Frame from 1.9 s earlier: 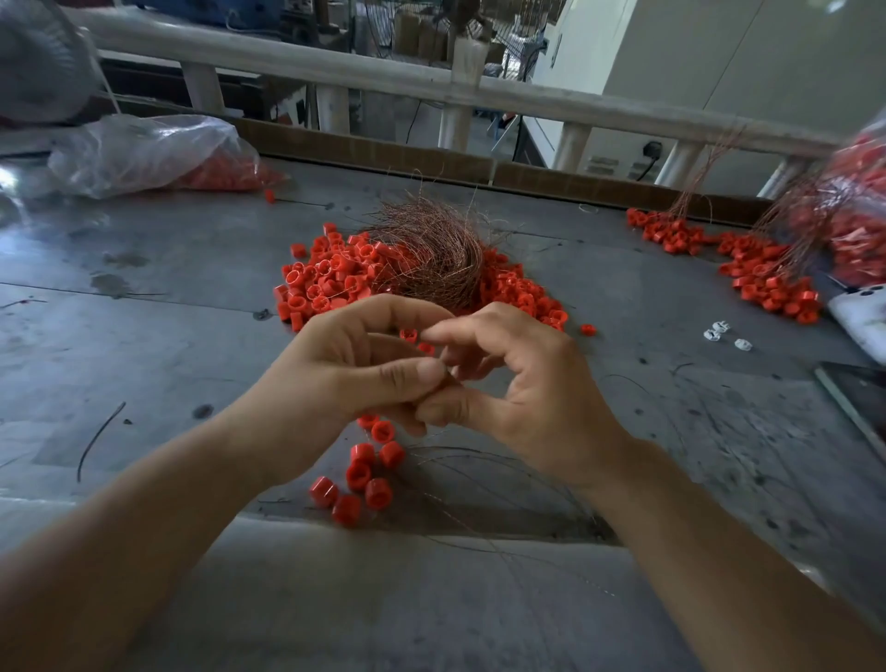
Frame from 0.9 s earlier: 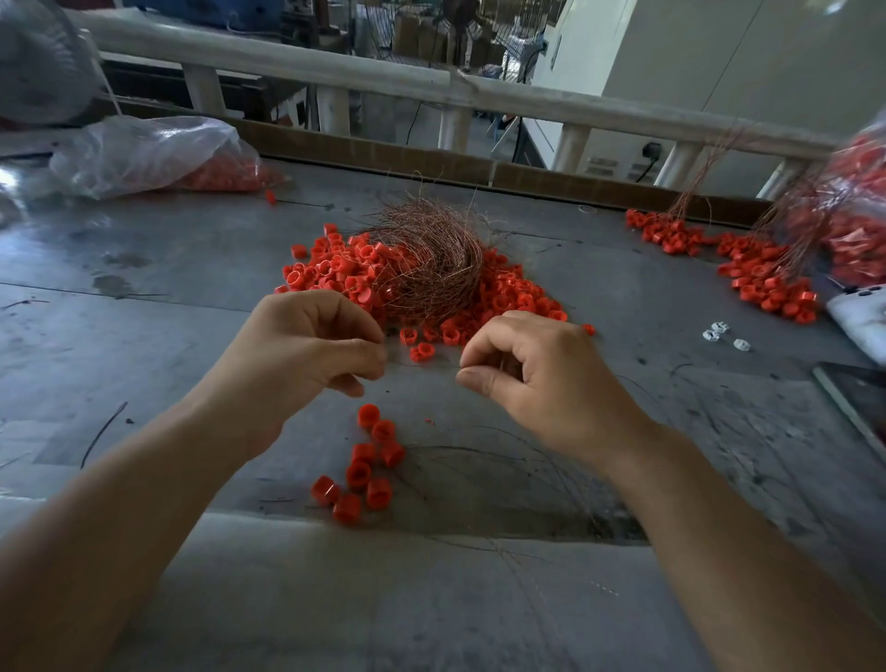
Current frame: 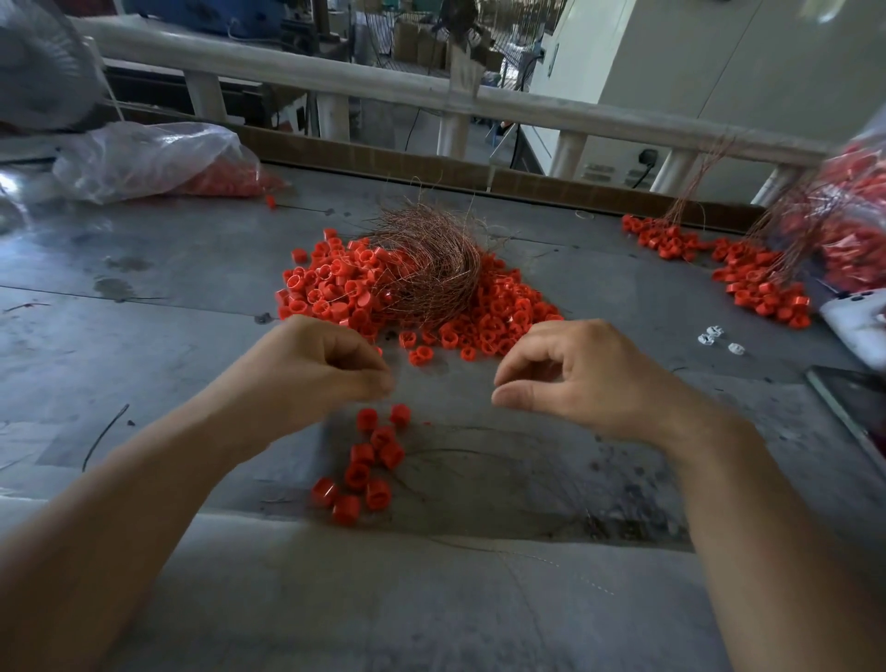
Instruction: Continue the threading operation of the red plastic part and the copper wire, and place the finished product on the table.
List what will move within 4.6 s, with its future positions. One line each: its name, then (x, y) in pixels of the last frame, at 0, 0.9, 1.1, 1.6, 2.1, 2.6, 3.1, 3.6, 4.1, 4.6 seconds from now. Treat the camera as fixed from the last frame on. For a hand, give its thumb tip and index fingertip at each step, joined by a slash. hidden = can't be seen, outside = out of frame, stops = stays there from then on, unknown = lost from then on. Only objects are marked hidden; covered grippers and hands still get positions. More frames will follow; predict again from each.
red plastic cap: hidden (288, 279) (336, 285) (359, 299) (393, 322) (389, 304) (369, 295) (426, 372) (432, 386) (413, 353)
thin copper wire: hidden hidden hidden hidden (452, 322) (455, 317) (454, 336) (470, 309) (455, 351) (475, 333)
left hand: (393, 385)/(401, 381) (299, 284)/(306, 262) (350, 294)/(355, 268) (375, 311)/(376, 294) (414, 342)/(412, 324) (389, 324)/(404, 313) (379, 323)/(382, 293) (449, 437)/(446, 381) (436, 415)/(460, 388) (430, 392)/(445, 344)
right hand: (479, 400)/(491, 390) (494, 344)/(499, 353) (491, 344)/(497, 353) (440, 351)/(444, 316) (464, 325)/(462, 335) (484, 320)/(480, 333) (472, 332)/(469, 336) (500, 293)/(496, 295) (452, 355)/(445, 340) (476, 323)/(490, 326)

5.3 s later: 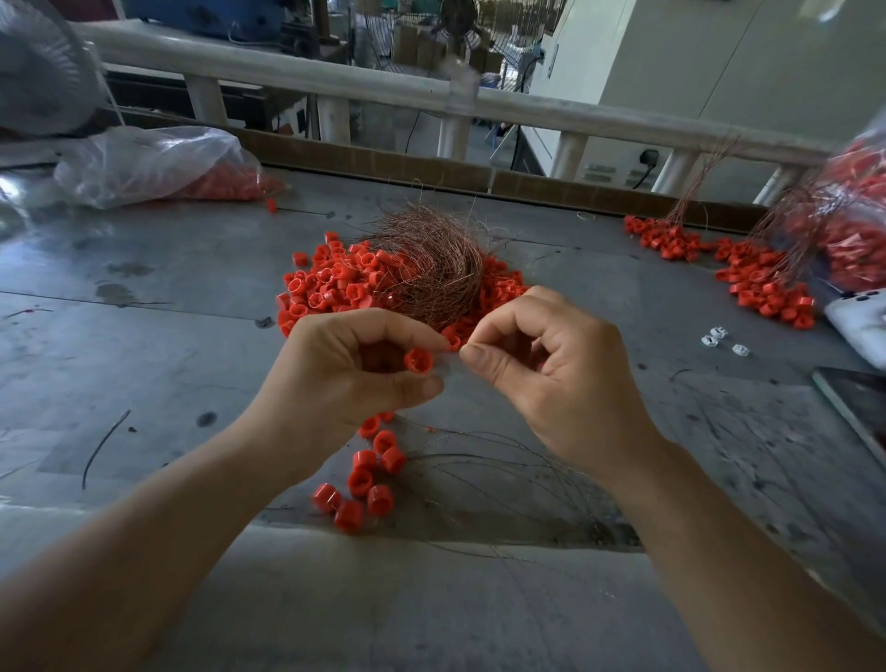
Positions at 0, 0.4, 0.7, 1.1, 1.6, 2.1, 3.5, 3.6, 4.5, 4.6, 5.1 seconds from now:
red plastic cap: (418, 360) (432, 350) (429, 344) (439, 339) (435, 337) (427, 341) (439, 365) (439, 364) (437, 362) stops
red plastic insert: hidden hidden hidden hidden hidden hidden (500, 318) (496, 322) (474, 343) (468, 347) (442, 361)
thin copper wire: (457, 351) (457, 348) (453, 350) (464, 343) (461, 347) hidden (493, 393) (492, 392) hidden hidden hidden
left hand: (445, 400)/(459, 352) (439, 384)/(451, 336) (442, 382)/(460, 329) (418, 364)/(456, 317) (421, 367)/(452, 324) (414, 366)/(447, 331) (428, 384)/(464, 354) (428, 383)/(464, 353) (430, 379)/(457, 352) (430, 379)/(457, 356) (430, 379)/(447, 349)
right hand: (455, 344)/(465, 352) (455, 339)/(469, 347) (453, 351)/(461, 358) (468, 338)/(473, 347) (466, 348)/(456, 351) (504, 325)/(505, 345) (505, 317)/(487, 312) (500, 322)/(484, 312) (462, 355)/(459, 329) (457, 362)/(450, 335) (430, 376)/(425, 346)

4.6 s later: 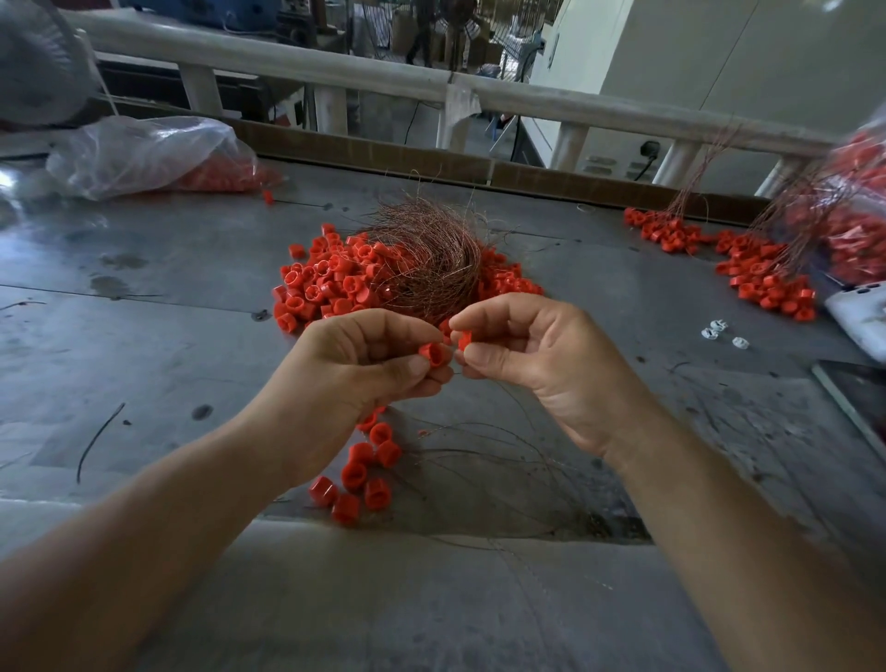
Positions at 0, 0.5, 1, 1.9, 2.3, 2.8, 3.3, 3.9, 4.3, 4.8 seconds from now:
red plastic cap: (433, 356) (428, 355) (433, 358) (433, 368) (438, 371) (446, 378) (444, 384) (413, 350) (402, 373) (391, 397)
red plastic insert: (465, 341) (439, 354) (439, 358) hidden hidden hidden hidden hidden hidden hidden
thin copper wire: hidden hidden hidden hidden hidden hidden hidden (443, 357) (457, 375) (504, 439)
left hand: (427, 373)/(454, 350) (427, 373)/(444, 342) (431, 376)/(445, 344) (426, 389)/(452, 366) (430, 392)/(463, 367) (453, 376)/(466, 339) (455, 397)/(463, 311) (426, 357)/(436, 289) (395, 375)/(406, 369) (410, 376)/(408, 383)
right hand: (454, 356)/(448, 328) (427, 370)/(422, 340) (433, 370)/(428, 334) (431, 381)/(434, 353) (429, 382)/(432, 355) (416, 380)/(415, 370) (429, 391)/(422, 385) (434, 364)/(427, 346) (456, 374)/(466, 379) (447, 408)/(450, 414)

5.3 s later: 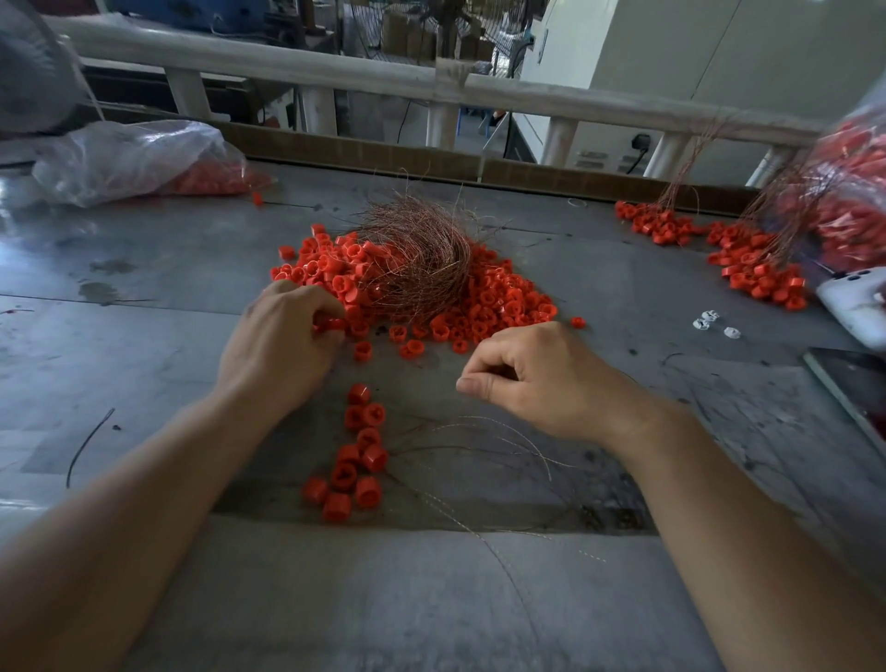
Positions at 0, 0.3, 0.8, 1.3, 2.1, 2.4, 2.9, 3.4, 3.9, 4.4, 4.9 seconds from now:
red plastic cap: hidden hidden (389, 328) (394, 333) (420, 357) (427, 350) (430, 346) (426, 332) (435, 335) (438, 336) (434, 330)
thin copper wire: hidden hidden hidden hidden (445, 337) (469, 299) (454, 329) (450, 330) (454, 341) stops
left hand: (336, 328)/(341, 302) (351, 318)/(350, 296) (385, 336)/(398, 311) (402, 341)/(407, 318) (436, 356)/(437, 335) (439, 378)/(446, 331) (440, 381)/(455, 337) (425, 357)/(439, 322) (426, 363)/(454, 314) (420, 356)/(452, 302) (432, 367)/(451, 320)
right hand: (449, 378)/(456, 384) (449, 377)/(457, 383) (446, 382)/(453, 384) (447, 369)/(456, 374) (446, 338)/(438, 331) (483, 294)/(482, 293) (453, 325)/(447, 328) (448, 330)/(450, 328) (448, 342)/(446, 341) (448, 343)/(449, 341) (459, 345)/(473, 316)

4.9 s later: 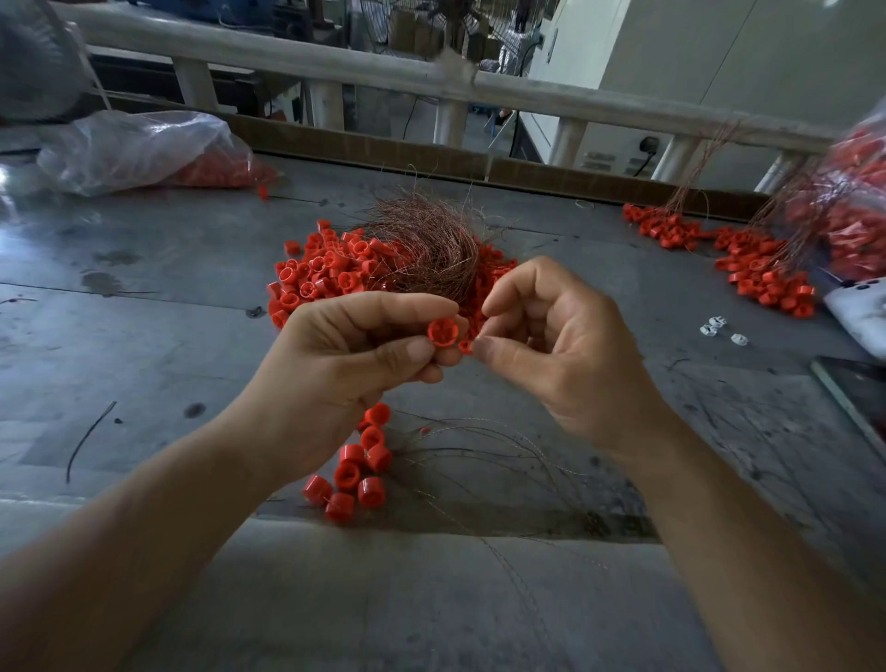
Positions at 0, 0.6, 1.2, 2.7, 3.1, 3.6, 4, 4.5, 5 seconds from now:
red plastic cap: (443, 331) (438, 339) (450, 364) (427, 345) (428, 349) (428, 355) (427, 363) (427, 370) (441, 384)
left hand: (440, 369)/(461, 321) (423, 365)/(458, 330) (436, 382)/(472, 350) (426, 363)/(450, 341) (428, 366)/(449, 345) (425, 371)/(445, 346) (427, 376)/(442, 354) (426, 390)/(452, 362) (444, 400)/(456, 347)
right hand: (467, 346)/(483, 318) (470, 350)/(494, 337) (495, 343)/(493, 332) (432, 362)/(426, 333) (431, 361)/(425, 329) (431, 364)/(426, 332) (429, 374)/(433, 348) (422, 383)/(429, 360) (417, 399)/(402, 363)

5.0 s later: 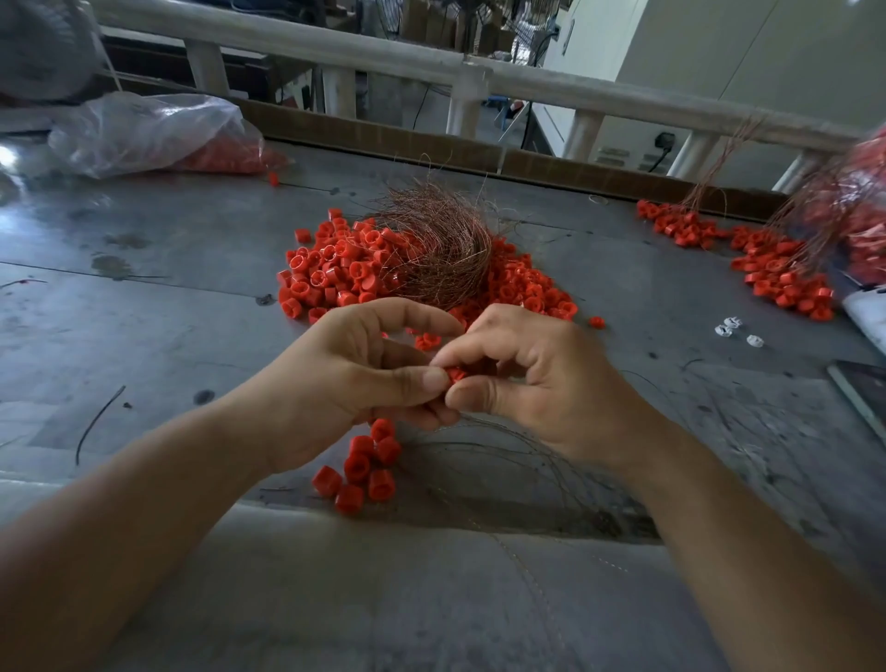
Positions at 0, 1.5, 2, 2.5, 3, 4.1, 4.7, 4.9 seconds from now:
red plastic cap: (455, 376) (446, 349) (408, 322) (405, 317) (357, 413) (357, 413) (357, 413) hidden
red plastic cap: hidden hidden hidden hidden hidden hidden (384, 332) (405, 346)
thin copper wire: hidden hidden (458, 322) (452, 331) (493, 457) (490, 454) (490, 454) hidden
left hand: (459, 392)/(471, 338) (449, 345)/(463, 282) (404, 365)/(441, 277) (425, 354)/(428, 313) (402, 368)/(418, 372) (338, 304)/(348, 282) (392, 332)/(399, 316) (412, 361)/(422, 341)
right hand: (431, 390)/(415, 354) (429, 371)/(431, 320) (482, 319)/(471, 318) (474, 331)/(464, 331) (442, 402)/(439, 398) (466, 371)/(487, 376) (460, 373)/(484, 378) (461, 359)/(469, 352)

